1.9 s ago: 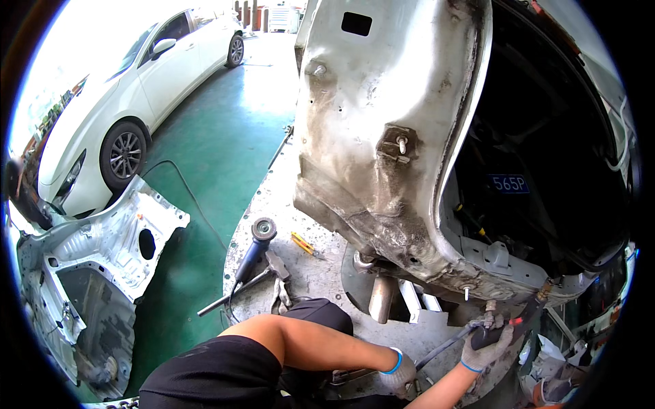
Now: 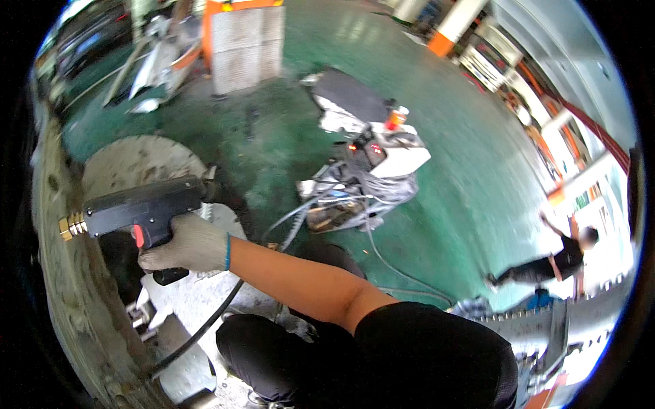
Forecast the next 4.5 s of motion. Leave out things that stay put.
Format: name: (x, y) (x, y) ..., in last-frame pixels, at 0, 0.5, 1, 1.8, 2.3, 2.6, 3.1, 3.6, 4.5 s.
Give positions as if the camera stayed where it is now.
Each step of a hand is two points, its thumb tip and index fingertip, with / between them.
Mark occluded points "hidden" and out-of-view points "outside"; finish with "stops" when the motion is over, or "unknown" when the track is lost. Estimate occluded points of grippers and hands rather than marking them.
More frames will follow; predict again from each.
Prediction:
black spot welding gun with brass tip: (141, 208) (271, 178) (269, 190) (342, 245) (378, 224) (404, 224) (405, 220) (396, 216) (335, 130)
bunch of copper pulling tabs: hidden hidden hidden hidden hidden (397, 147) (393, 152) (394, 143) (244, 297)
right hand: (149, 268)/(157, 251) (251, 223)/(252, 215) (261, 234)/(259, 229) (340, 283)/(320, 269) (381, 245)/(365, 239) (412, 239)/(394, 238) (414, 230)/(398, 232) (408, 223)/(393, 228) (332, 160)/(314, 153)

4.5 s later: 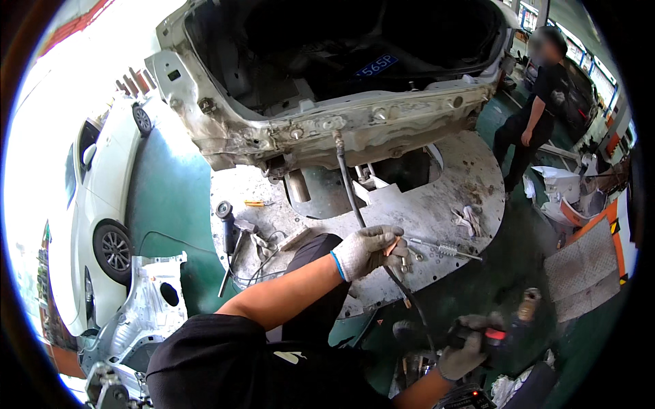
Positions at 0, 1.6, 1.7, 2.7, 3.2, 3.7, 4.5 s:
black spot welding gun with brass tip: (509, 332) (393, 187) (393, 185) (401, 163) (405, 160) (408, 156) (403, 150)
bunch of copper pulling tabs: (392, 246) (344, 142) (346, 143) (349, 142) (349, 140) (350, 139) (355, 143)
left hand: (390, 235)/(401, 234) (343, 132)/(350, 133) (344, 132)/(351, 133) (353, 124)/(360, 127) stops
right hand: (484, 332)/(492, 317) (368, 198)/(376, 190) (369, 197)/(376, 188) (376, 182)/(385, 174) (383, 183)/(389, 168) (383, 180)/(393, 165) (382, 173)/(389, 161)

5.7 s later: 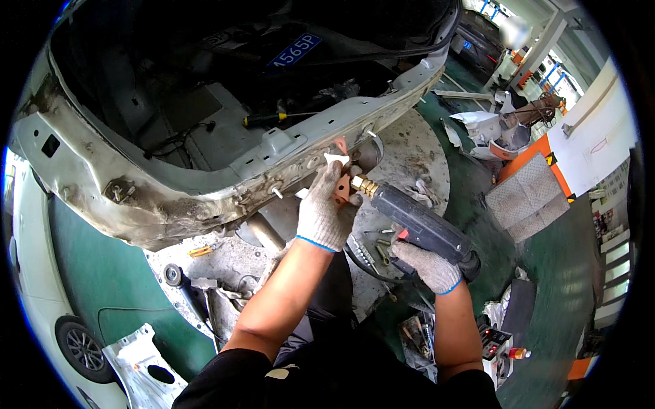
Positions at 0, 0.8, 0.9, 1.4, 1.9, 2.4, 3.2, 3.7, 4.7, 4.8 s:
black spot welding gun with brass tip: (420, 220) (417, 195) (419, 194) (419, 192) (421, 195) (422, 195) (414, 192) (419, 193) (409, 226) (410, 227)
bunch of copper pulling tabs: (343, 189) (348, 188) (348, 188) (351, 189) (350, 191) (350, 190) (349, 185) (349, 189) (328, 206) (328, 204)
triangular copper pulling tab: (336, 161) (341, 148) (341, 148) (343, 149) (343, 150) (341, 151) stops
left hand: (332, 167)/(340, 162) (340, 159)/(342, 156) (340, 159)/(343, 156) (337, 161)/(347, 153) (336, 165)/(345, 156) (336, 166)/(344, 154) (335, 161)/(340, 153) (335, 162)/(343, 150) (322, 181)/(333, 169) (319, 178)/(330, 170)
right hand: (394, 248)/(398, 236) (394, 224)/(397, 206) (395, 223)/(399, 206) (397, 227)/(398, 206) (399, 223)/(403, 210) (402, 223)/(406, 203) (396, 220)/(398, 203) (401, 223)/(408, 199) (389, 252)/(391, 240) (388, 253)/(390, 241)

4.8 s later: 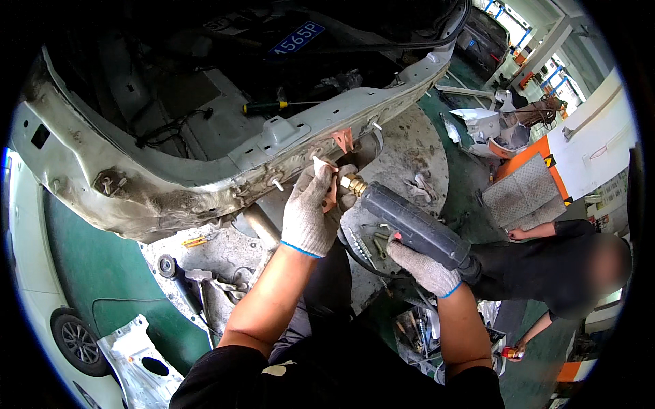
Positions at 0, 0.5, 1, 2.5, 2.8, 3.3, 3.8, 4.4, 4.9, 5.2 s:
black spot welding gun with brass tip: (413, 223) (418, 208) (418, 198) (424, 203) (427, 207) (415, 199) (415, 230) (420, 212) (408, 204) (408, 203)
bunch of copper pulling tabs: (330, 197) (336, 190) (343, 183) hidden hidden (338, 181) hidden hidden hidden hidden
triangular copper pulling tab: (323, 167) (331, 157) (335, 143) stops
triangular copper pulling tab: hidden hidden hidden hidden hidden hidden (319, 179) (323, 155) (324, 146) (324, 144)
left hand: (321, 170)/(332, 161) (333, 160)/(341, 161) (335, 151)/(342, 149) (335, 154)/(343, 146) (338, 155)/(343, 146) (340, 167)/(343, 154) (312, 174)/(323, 172) (321, 160)/(329, 157) (324, 152)/(333, 154) (327, 153)/(334, 155)
right hand: (390, 250)/(393, 237) (393, 237)/(396, 224) (394, 227)/(397, 207) (399, 231)/(410, 210) (399, 235)/(411, 216) (395, 227)/(400, 212) (391, 259)/(394, 243) (391, 242)/(393, 222) (382, 231)/(387, 217) (384, 230)/(389, 218)

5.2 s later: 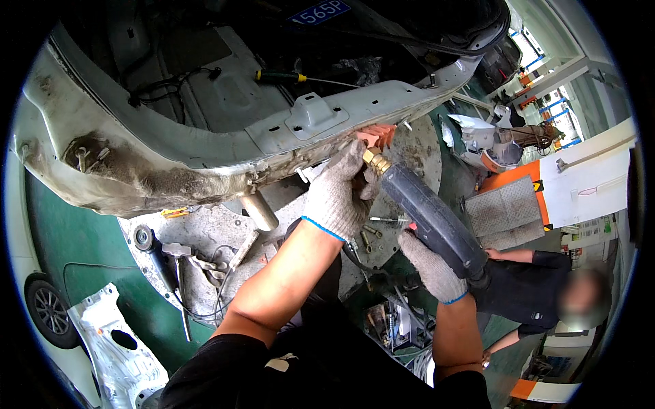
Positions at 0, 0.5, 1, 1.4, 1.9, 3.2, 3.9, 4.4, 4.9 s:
black spot welding gun with brass tip: (431, 215) (431, 219) (426, 220) (419, 234) (419, 237) (429, 221) (430, 222) (430, 227) (428, 256)
triangular copper pulling tab: hidden hidden hidden hidden (354, 168) (362, 143) (362, 143) (361, 146) (354, 142)
left hand: (354, 145)/(362, 148) (352, 148)/(361, 150) (348, 147)/(360, 150) (329, 193)/(334, 188) (336, 167)/(349, 162) (348, 156)/(355, 145) (346, 159)/(354, 148) (343, 165)/(353, 154) (336, 154)/(345, 145)
right hand: (403, 238)/(409, 226) (402, 240)/(415, 224) (402, 238)/(412, 223) (393, 255)/(405, 240) (392, 258)/(400, 243) (400, 244)/(409, 231) (404, 245)/(415, 226) (405, 248)/(419, 226) (404, 271)/(415, 257)

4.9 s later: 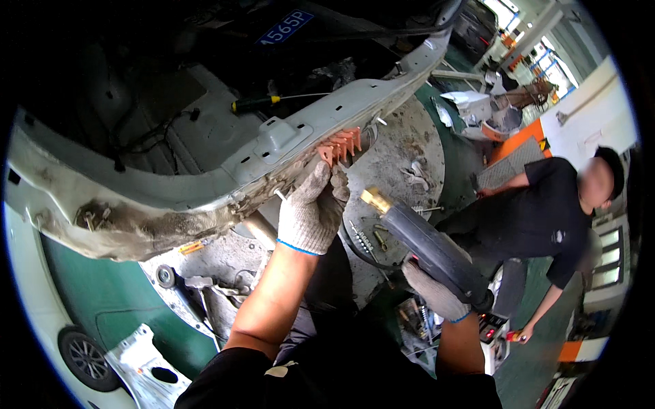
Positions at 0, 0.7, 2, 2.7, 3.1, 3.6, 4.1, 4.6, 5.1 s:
black spot welding gun with brass tip: (430, 248) (434, 312) (446, 343) (477, 294) (429, 250) (413, 228) (413, 227) (410, 228) (410, 233)
triangular copper pulling tab: hidden hidden (498, 340) (445, 257) (348, 188) (335, 159) stops
left hand: (317, 168)/(326, 157) (464, 255)/(459, 252) (498, 340)/(497, 339) (445, 256)/(442, 257) (340, 199)/(348, 192) (319, 172)/(330, 163) (316, 171)/(329, 160) (317, 169)/(329, 154) (317, 174)/(327, 155)
right hand: (407, 268)/(416, 252) (424, 316)/(427, 308) (444, 347)/(442, 345) (458, 307)/(459, 301) (411, 270)/(417, 256) (385, 254)/(396, 235) (386, 255)/(401, 228) stops

